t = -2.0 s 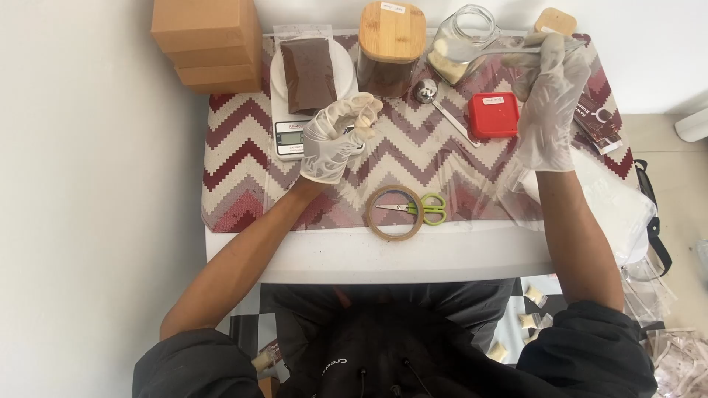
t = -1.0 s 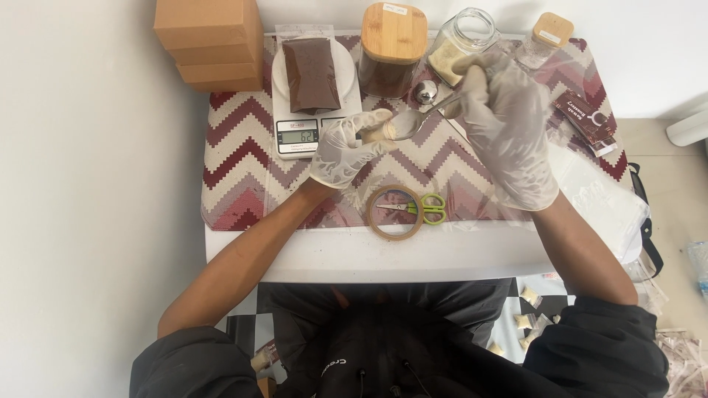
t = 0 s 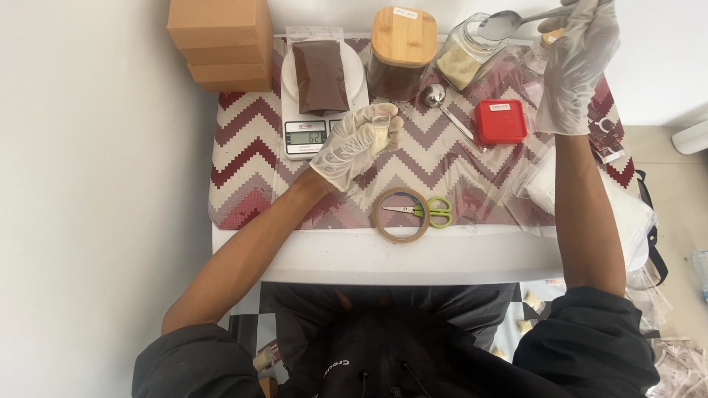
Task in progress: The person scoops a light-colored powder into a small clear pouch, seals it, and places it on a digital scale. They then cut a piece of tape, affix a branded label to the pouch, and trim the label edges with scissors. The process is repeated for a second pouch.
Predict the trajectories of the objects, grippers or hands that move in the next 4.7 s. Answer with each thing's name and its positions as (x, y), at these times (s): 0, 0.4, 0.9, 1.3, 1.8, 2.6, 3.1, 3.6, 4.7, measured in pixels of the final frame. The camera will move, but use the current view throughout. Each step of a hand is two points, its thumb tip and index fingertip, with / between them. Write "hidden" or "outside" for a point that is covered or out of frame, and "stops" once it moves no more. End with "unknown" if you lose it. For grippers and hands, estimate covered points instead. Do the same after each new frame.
long metal spoon: (533, 19) (491, 34) (512, 29) (527, 32) (538, 34) (473, 105) (447, 113) (478, 74) (432, 137)
small clear pouch of light powder: (379, 133) (381, 132) (379, 131) (379, 130) (381, 126) (379, 127) (388, 135) (380, 122) (370, 118)
left hand: (374, 129)/(392, 109) (377, 131)/(395, 110) (373, 129)/(392, 108) (371, 130)/(391, 108) (385, 130)/(389, 107) (390, 136)/(388, 108) (400, 147)/(397, 116) (388, 134)/(395, 103) (358, 102)/(377, 91)
right hand: outside/(566, 4) (511, 5)/(510, 26) (553, 2)/(524, 18) (570, 10)/(542, 26) (599, 16)/(561, 26) (521, 76)/(495, 96) (485, 75)/(468, 86) (545, 17)/(516, 38) (432, 114)/(445, 109)

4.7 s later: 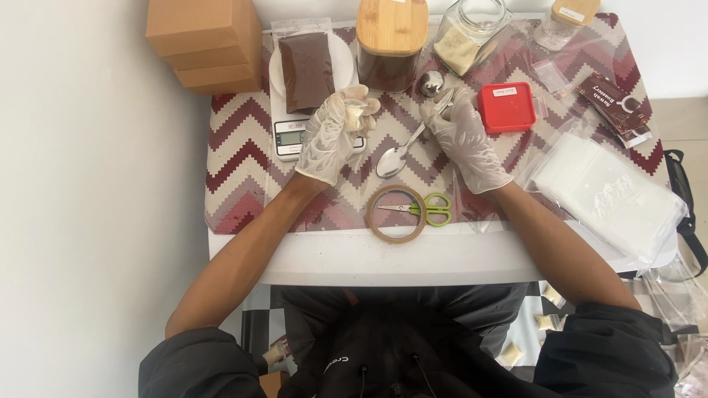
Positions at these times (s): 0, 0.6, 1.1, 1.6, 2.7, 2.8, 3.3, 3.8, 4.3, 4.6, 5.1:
small clear pouch of light powder: (355, 116) (366, 127) (391, 135) (391, 138) (386, 138) (387, 140) (392, 143) (392, 145) (395, 146) (395, 141) (386, 138)
left hand: (341, 100)/(362, 87) (366, 117)/(374, 104) (393, 135)/(387, 122) (385, 135)/(382, 130) (380, 129)/(377, 124) (385, 132)/(382, 127) (386, 134)/(381, 131) (390, 138)/(390, 137) (385, 141)/(384, 136) (391, 149)/(388, 134) (395, 143)/(381, 123)
right hand: (425, 106)/(439, 100) (414, 121)/(420, 96) (394, 136)/(400, 121) (392, 137)/(396, 124) (401, 152)/(391, 138) (401, 147)/(390, 138) (402, 144)/(397, 129) (393, 155)/(395, 135) (385, 168)/(391, 145) (401, 182)/(378, 162) (397, 163)/(387, 154)

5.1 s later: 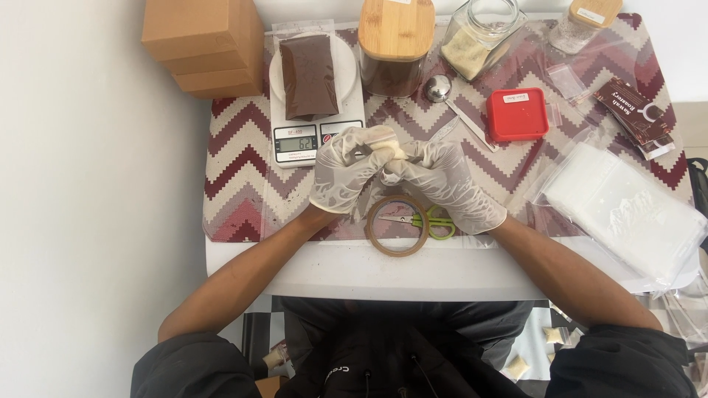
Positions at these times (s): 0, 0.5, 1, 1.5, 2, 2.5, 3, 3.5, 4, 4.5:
small clear pouch of light powder: (387, 146) (384, 143) (352, 108) (283, 75) (288, 85) stops
red square jar lid: (518, 114) (518, 114) (518, 114) (518, 114) (518, 114) (518, 114) (518, 105) (512, 88) (516, 0) (481, 1)
left hand: (395, 154)/(382, 132) (392, 152)/(381, 140) (347, 115)/(344, 89) (278, 76)/(256, 63) (279, 75)/(273, 67) (296, 77)/(272, 53) (300, 84)/(275, 55) (299, 91)/(279, 62) stops
right hand: (396, 176)/(387, 165) (391, 170)/(386, 153) (407, 140)/(400, 130) (419, 125)/(407, 133) (444, 102)/(434, 98) (519, 79)/(516, 76) (483, 121)/(527, 91) (489, 104)/(542, 75) outside (464, 19)/outside

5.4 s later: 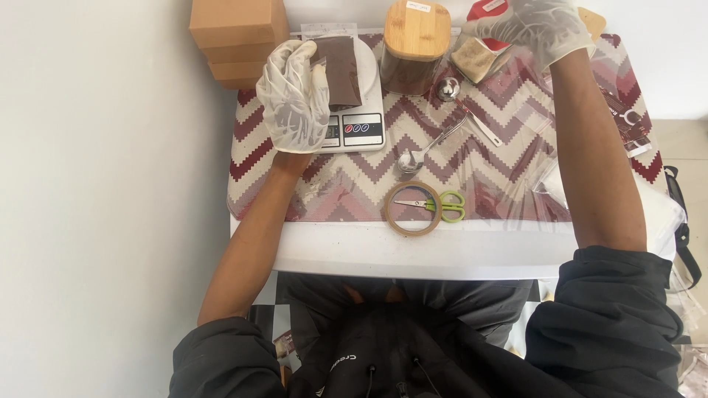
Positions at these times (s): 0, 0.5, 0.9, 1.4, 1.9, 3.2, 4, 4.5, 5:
long metal spoon: (433, 143) (433, 143) (433, 143) (433, 143) (433, 143) (433, 143) (435, 121) (454, 80) (454, 80)
brown branded label: (623, 114) hidden hidden hidden (606, 108) (469, 139) (459, 135) (460, 126) (462, 115)
roll of clear tape: (413, 208) (413, 208) (413, 208) (413, 208) (413, 208) (413, 208) (413, 203) (414, 139) (425, 137)
left hand: (315, 65)/(313, 45) (317, 65)/(314, 43) (321, 70)/(320, 46) (369, 97)/(368, 75) (371, 102)/(374, 79) (385, 111)/(383, 81) (417, 181)/(398, 171) (405, 159)/(399, 143) (412, 149)/(408, 120)

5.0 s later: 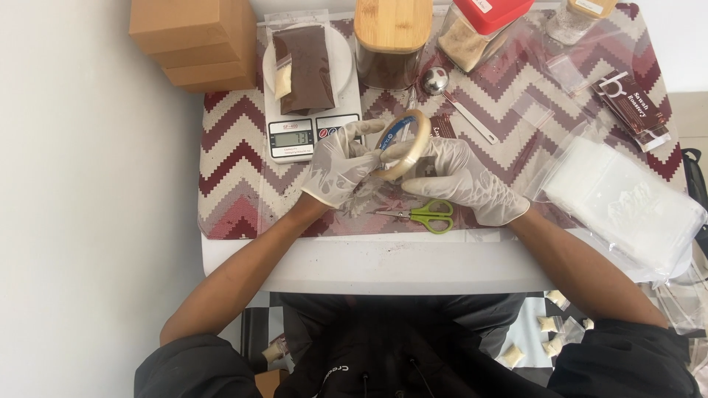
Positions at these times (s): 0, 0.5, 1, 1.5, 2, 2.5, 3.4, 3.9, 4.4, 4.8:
roll of clear tape: (402, 146) (394, 142) (410, 134) (414, 134) (420, 161) (382, 144) (394, 152) (401, 152) stops
left hand: (388, 161)/(383, 127) (385, 133)/(377, 105) (392, 143)/(385, 130) (406, 165)/(411, 152) (415, 204)/(439, 182) (366, 137)/(397, 140) (382, 166)/(407, 147) (393, 167)/(416, 158) (393, 161)/(418, 155) (398, 160)/(424, 149)
right hand: (398, 205)/(389, 175) (408, 185)/(390, 169) (432, 145)/(417, 139) (411, 138)/(434, 95) (403, 155)/(399, 140) (404, 168)/(403, 134) (422, 180)/(402, 169) (421, 179)/(411, 172) (422, 180)/(413, 168) (422, 185)/(412, 169)

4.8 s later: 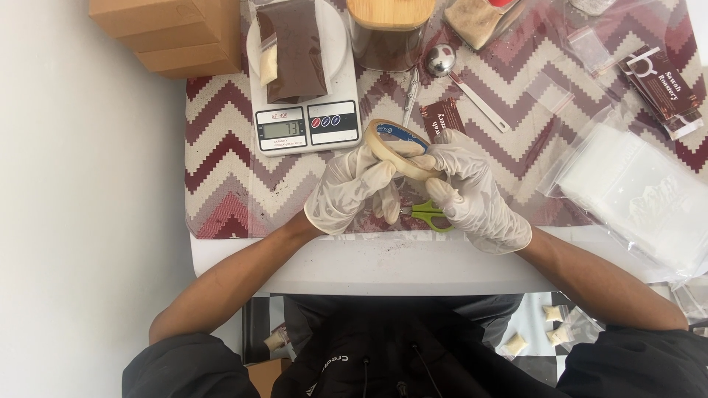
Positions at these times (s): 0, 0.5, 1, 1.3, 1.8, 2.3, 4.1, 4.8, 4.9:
roll of clear tape: (400, 150) (402, 153) (393, 153) (414, 139) (406, 171) (408, 174) (410, 180) (409, 173) (408, 172)
left hand: (396, 162)/(426, 148) (397, 165)/(422, 152) (377, 170)/(375, 142) (390, 191)/(368, 142) (391, 195)/(391, 189) (400, 195)/(390, 201) (386, 200)/(370, 211) (402, 195)/(370, 208) (391, 198)/(379, 206)
right hand: (424, 186)/(413, 167) (428, 190)/(413, 167) (413, 203)/(398, 178) (433, 184)/(418, 166) (421, 189)/(405, 184) (416, 206)/(408, 183) (415, 211)/(413, 194) (412, 202)/(412, 193) (413, 196)/(409, 196)

